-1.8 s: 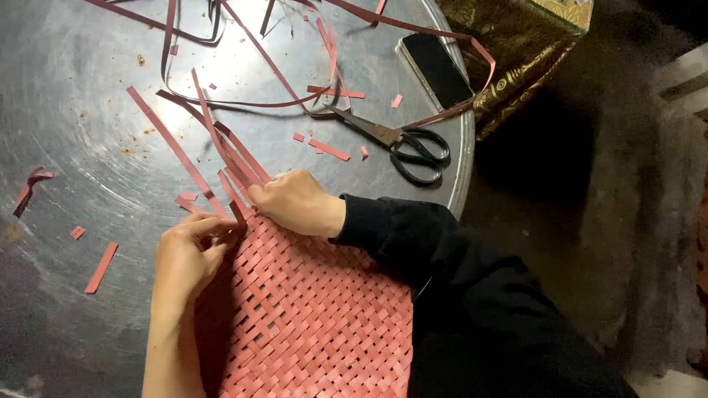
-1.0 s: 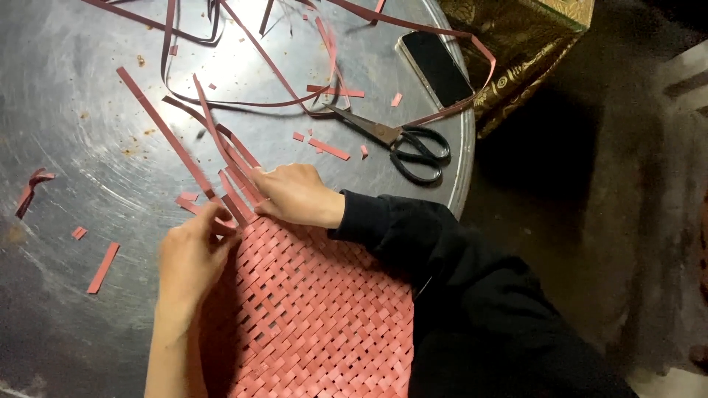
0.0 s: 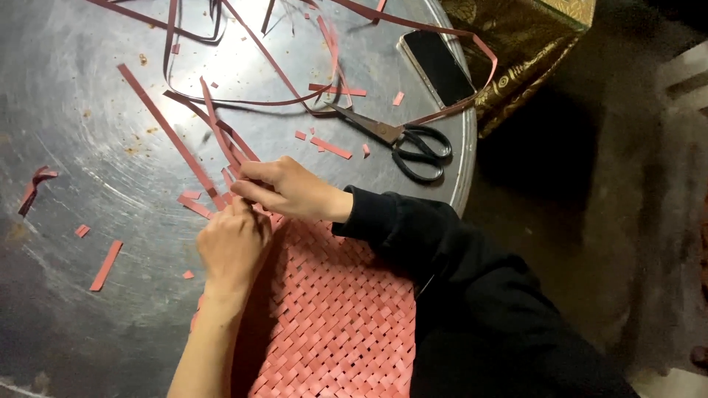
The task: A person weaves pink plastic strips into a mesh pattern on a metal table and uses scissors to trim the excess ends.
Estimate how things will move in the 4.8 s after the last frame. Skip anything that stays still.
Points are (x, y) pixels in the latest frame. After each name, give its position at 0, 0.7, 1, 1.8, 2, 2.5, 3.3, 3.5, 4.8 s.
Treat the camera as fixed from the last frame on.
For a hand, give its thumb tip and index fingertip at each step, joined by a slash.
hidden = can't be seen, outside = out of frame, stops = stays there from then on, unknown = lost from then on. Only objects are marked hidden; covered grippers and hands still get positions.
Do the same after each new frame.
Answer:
left hand: (257, 218)/(244, 216) (246, 213)/(235, 222) (245, 211)/(234, 222) (247, 212)/(237, 223) (247, 211)/(237, 222) (254, 213)/(250, 211) (266, 229)/(259, 214) (265, 229)/(262, 222) (272, 210)/(269, 201)
right hand: (237, 184)/(246, 195) (253, 184)/(239, 166) (241, 172)/(231, 162) (245, 165)/(242, 163) (232, 176)/(233, 167) (272, 226)/(281, 227) (275, 212)/(273, 196) (275, 214)/(273, 199) (283, 199)/(267, 180)

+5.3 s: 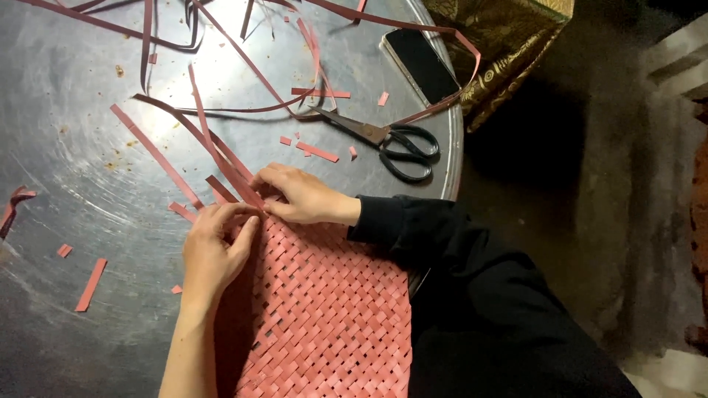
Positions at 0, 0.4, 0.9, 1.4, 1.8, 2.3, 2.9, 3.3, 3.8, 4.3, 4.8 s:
pink woven mesh mat: (314, 306) (316, 307) (316, 307) (315, 306) (316, 307) (317, 306) (348, 300) (354, 283) (333, 288) (315, 303) (301, 307)
left hand: (257, 221)/(257, 212) (258, 221)/(252, 204) (256, 220)/(230, 186) (240, 212)/(237, 193) (249, 203)/(238, 206) (249, 203)/(240, 206) (281, 191)/(273, 189) (320, 177)/(316, 160) (283, 189)/(275, 177) (249, 206)/(238, 199) (220, 222)/(211, 220)
right hand: (266, 209)/(254, 189) (270, 208)/(255, 194) (269, 208)/(257, 192) (267, 209)/(256, 190) (267, 209)/(255, 191) (267, 209)/(256, 190) (289, 200)/(286, 183) (329, 188)/(330, 175) (294, 199)/(291, 184) (261, 218)/(256, 202) (241, 223)/(228, 203)

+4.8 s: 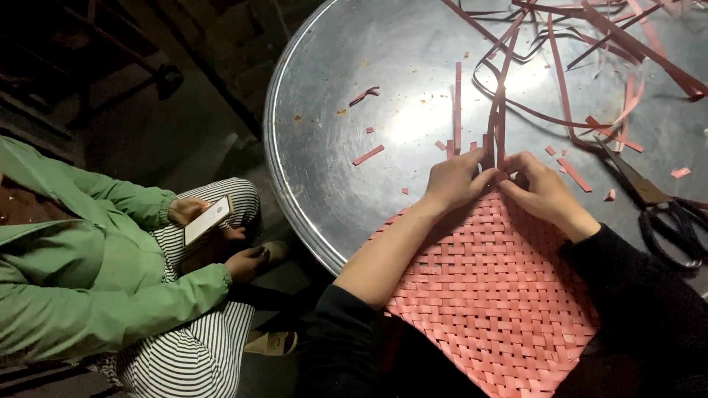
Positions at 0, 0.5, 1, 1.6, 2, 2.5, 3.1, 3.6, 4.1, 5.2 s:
pink woven mesh mat: (488, 282) (485, 282) (480, 297) (483, 297) (483, 293) (472, 291) (469, 291) (467, 290) (476, 284) (474, 280)
black-handled scissors: (654, 198) (654, 198) (654, 198) (654, 198) (654, 198) (654, 198) (654, 198) (654, 198) (654, 198) outside
left hand: (496, 170)/(484, 167) (494, 171)/(482, 166) (479, 166)/(466, 169) (490, 181)/(480, 178) (497, 187)/(495, 183) (482, 188)/(482, 181) (480, 187)/(484, 181) (479, 192)/(485, 184) (489, 182)/(481, 181) (482, 185)/(486, 181)
right hand: (500, 185)/(501, 167) (497, 184)/(498, 165) (475, 180)/(470, 174) (500, 194)/(496, 187) (501, 194)/(500, 194) (513, 190)/(505, 167) (494, 187)/(500, 165) (491, 184)/(495, 167) (566, 162)/(566, 147) (674, 255)/(675, 274)

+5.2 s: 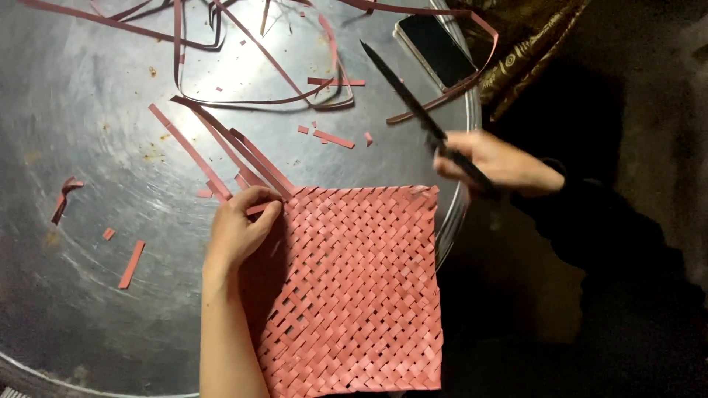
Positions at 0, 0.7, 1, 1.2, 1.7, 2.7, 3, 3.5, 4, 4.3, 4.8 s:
black-handled scissors: (436, 133) (360, 240) (358, 239) (362, 238) (368, 228) (368, 213) (357, 214) (351, 217) (348, 223) (349, 223) (355, 208)
right hand: (433, 166)/(444, 174) (353, 228)/(377, 272) (348, 229)/(375, 271) (348, 230)/(381, 271) (359, 220)/(402, 259) (360, 241)/(388, 236) (350, 237)/(371, 237) (342, 231)/(376, 236) (326, 223)/(375, 252) (337, 228)/(386, 252) (342, 221)/(378, 240)

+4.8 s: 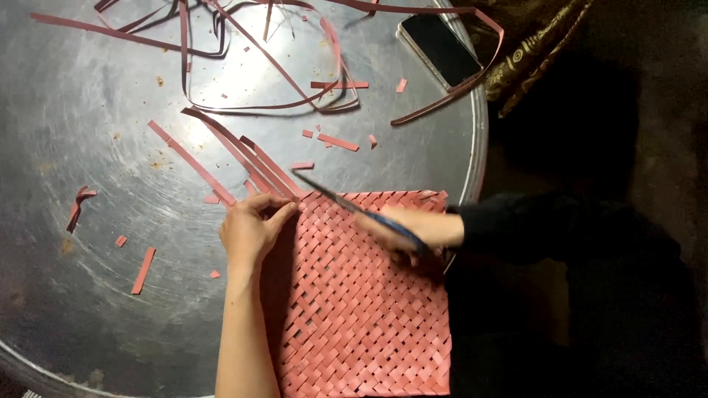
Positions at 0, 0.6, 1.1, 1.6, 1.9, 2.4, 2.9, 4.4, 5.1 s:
black-handled scissors: (363, 214) (341, 102) stops
right hand: (349, 227)/(385, 247) (351, 127)/(366, 118) (301, 197)/(287, 189) (302, 200)/(283, 184) (300, 202)/(288, 187) (309, 201)/(296, 193) (305, 198)/(304, 200) (313, 204)/(305, 195) (310, 204)/(299, 202)

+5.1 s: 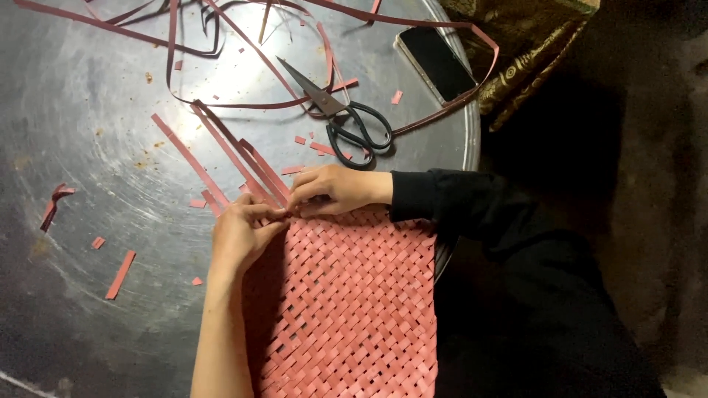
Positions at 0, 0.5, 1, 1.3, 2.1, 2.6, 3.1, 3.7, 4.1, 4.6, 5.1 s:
left hand: (286, 229)/(285, 218) (287, 236)/(274, 214) (275, 248)/(246, 202) (260, 244)/(249, 217) (262, 237)/(243, 229) (272, 234)/(258, 228) (269, 231)/(258, 233) (281, 210)/(266, 213) (283, 204)/(269, 209) (287, 209)/(266, 200) (291, 207)/(273, 210)
right hand: (297, 217)/(285, 215) (291, 213)/(268, 216) (303, 212)/(279, 207) (307, 211)/(276, 210) (277, 227)/(270, 224) (278, 225)/(264, 224) (278, 223)/(269, 225) (290, 213)/(280, 188) (287, 214)/(282, 207) (290, 212)/(293, 202) (292, 206)/(289, 200)

